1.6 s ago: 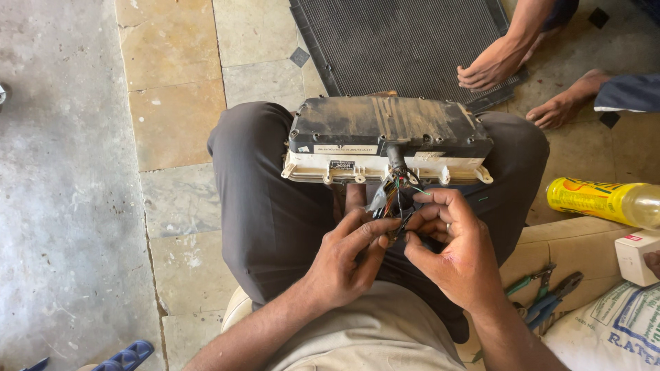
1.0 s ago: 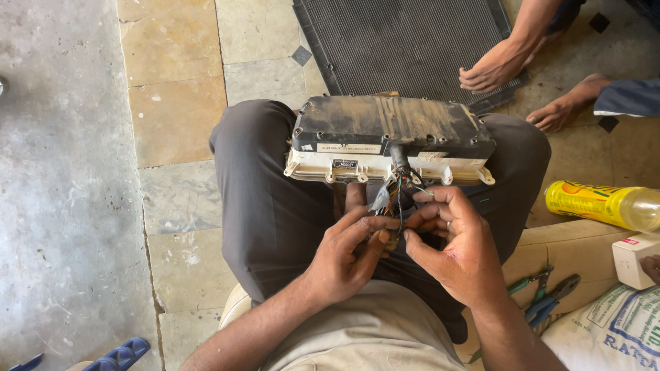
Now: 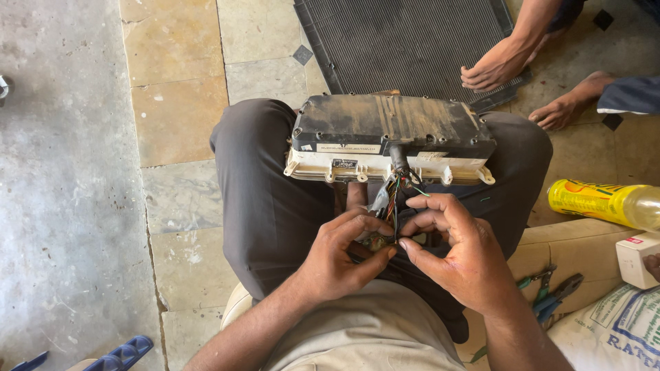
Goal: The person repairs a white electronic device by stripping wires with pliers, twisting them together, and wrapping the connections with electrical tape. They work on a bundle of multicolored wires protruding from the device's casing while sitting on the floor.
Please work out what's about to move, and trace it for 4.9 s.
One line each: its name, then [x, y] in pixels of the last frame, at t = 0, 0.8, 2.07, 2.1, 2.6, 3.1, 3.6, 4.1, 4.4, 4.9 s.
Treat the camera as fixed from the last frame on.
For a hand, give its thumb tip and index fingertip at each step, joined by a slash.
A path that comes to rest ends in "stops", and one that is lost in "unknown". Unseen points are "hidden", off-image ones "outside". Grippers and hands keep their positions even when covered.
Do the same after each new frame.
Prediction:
strip of black electrical tape: [395, 242] [395, 242] [394, 252] [394, 252] [380, 254] [366, 256] [363, 248] [364, 246] [362, 238] [364, 230]
left hand: [391, 254]/[388, 231] [386, 254]/[391, 232] [386, 254]/[386, 240] [386, 254]/[386, 240] [388, 266]/[391, 247] [392, 249]/[385, 238] [382, 243]/[381, 228] [384, 241]/[384, 226] [384, 233]/[383, 220] [386, 224]/[384, 209]
right hand: [404, 244]/[412, 203] [402, 247]/[410, 200] [397, 258]/[417, 246] [397, 258]/[417, 248] [395, 263]/[419, 243] [418, 248]/[415, 224] [391, 238]/[395, 217] [395, 238]/[397, 222] [393, 236]/[395, 216] [397, 232]/[397, 222]

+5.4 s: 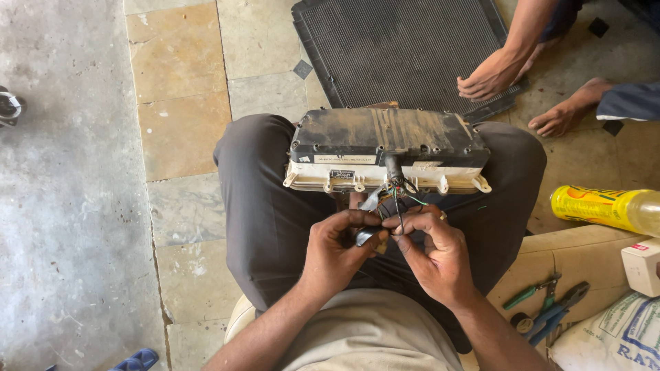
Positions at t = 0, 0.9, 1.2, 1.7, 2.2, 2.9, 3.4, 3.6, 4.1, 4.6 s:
strip of black electrical tape: [366, 237] [396, 244] [395, 246] hidden hidden [401, 262] [383, 256] [384, 255] [381, 248] [374, 244]
left hand: [382, 237]/[380, 226] [387, 242]/[385, 231] [388, 252]/[385, 235] [386, 252]/[387, 236] [390, 251]/[387, 240] [386, 275]/[392, 252] [386, 256]/[384, 239] [386, 253]/[385, 238] [384, 242]/[380, 233] [378, 242]/[369, 227]
right hand: [396, 237]/[401, 232] [400, 248]/[416, 232] [401, 247]/[425, 254] [395, 254]/[396, 243] [397, 264]/[401, 256] [398, 276]/[398, 261] [405, 254]/[399, 234] [403, 251]/[397, 237] [401, 242]/[402, 236] [401, 244]/[411, 228]

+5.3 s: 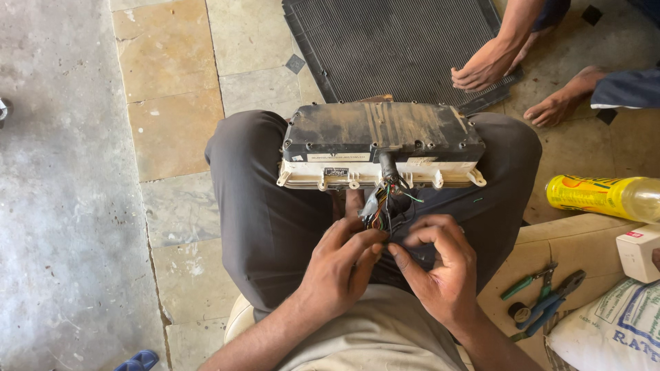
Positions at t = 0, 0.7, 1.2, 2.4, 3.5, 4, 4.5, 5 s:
strip of black electrical tape: [377, 242] [386, 241] [389, 250] [390, 233] [393, 242] stops
left hand: [376, 251]/[379, 234] [378, 244]/[381, 233] [378, 252]/[378, 239] [380, 236]/[373, 237] [387, 258]/[383, 240] [385, 254]/[384, 235] [377, 245]/[379, 235] [385, 265]/[384, 242]
right hand: [393, 248]/[410, 244] [389, 253]/[391, 246] [388, 261]/[391, 254] [392, 239]/[391, 230] [396, 248]/[412, 229] [394, 247]/[403, 238] [391, 254]/[401, 250] [392, 250]/[395, 245]

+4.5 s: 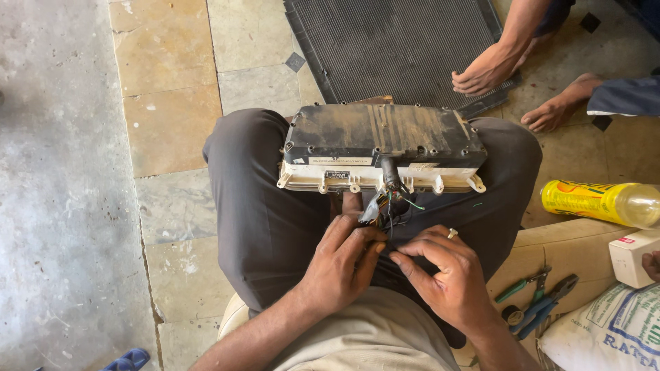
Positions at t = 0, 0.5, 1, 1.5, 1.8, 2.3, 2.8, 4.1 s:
strip of black electrical tape: [395, 245] [396, 245] [384, 238] [389, 238] [387, 242] [384, 250] [390, 242] hidden
left hand: [379, 247]/[381, 237] [386, 267]/[386, 244] [379, 236]/[380, 226] [381, 237]/[379, 230] [384, 253]/[385, 237] [392, 254]/[381, 237] [381, 244]/[382, 236] [387, 259]/[390, 241]
right hand: [393, 257]/[403, 252] [394, 252]/[397, 248] [393, 242]/[393, 233] [397, 245]/[402, 228] [397, 251]/[407, 246] [410, 249]/[401, 234] [398, 248]/[392, 238] [390, 257]/[401, 253]

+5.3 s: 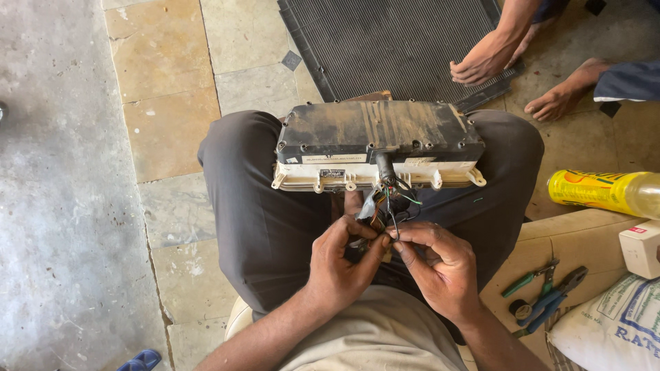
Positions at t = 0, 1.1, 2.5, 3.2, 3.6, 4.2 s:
bundle of multicolored wires: [384, 209] [390, 209] [394, 209] [393, 218] [399, 217] [404, 208]
left hand: [387, 239]/[370, 234] [399, 274]/[383, 248] [377, 196]/[371, 181] [399, 274]/[399, 251] [405, 258]/[410, 234] [413, 243]/[409, 222]
right hand: [400, 246]/[400, 234] [405, 235]/[409, 216] [536, 283]/[560, 273] [387, 286]/[404, 247] [427, 262]/[437, 255] [438, 247]/[451, 244]

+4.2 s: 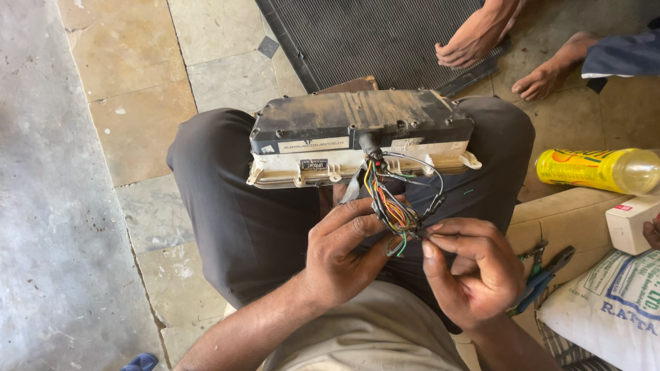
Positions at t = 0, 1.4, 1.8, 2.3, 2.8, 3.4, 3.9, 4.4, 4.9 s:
bundle of multicolored wires: [390, 203] [391, 199] [391, 201] [389, 202] [387, 198] [373, 193] [379, 200] [383, 199] [384, 195]
green-handled wire cutters: [534, 256] [534, 256] [534, 256] [534, 256] [534, 256] [523, 267] [519, 270] [576, 259] [439, 273]
left hand: [400, 238]/[395, 218] [412, 247]/[397, 226] [408, 247]/[403, 219] [406, 263]/[393, 235] [406, 261]/[403, 229] [397, 244]/[394, 229] [398, 248]/[391, 242] [399, 249]/[393, 246] [400, 246]/[397, 241]
right hand: [427, 241]/[439, 238] [448, 245]/[461, 253] [520, 220]/[535, 211] [425, 228]/[433, 219] [446, 235]/[432, 227] [485, 255]/[534, 237] [523, 260]/[540, 252] [599, 280]/[576, 209] [421, 273]/[427, 231]

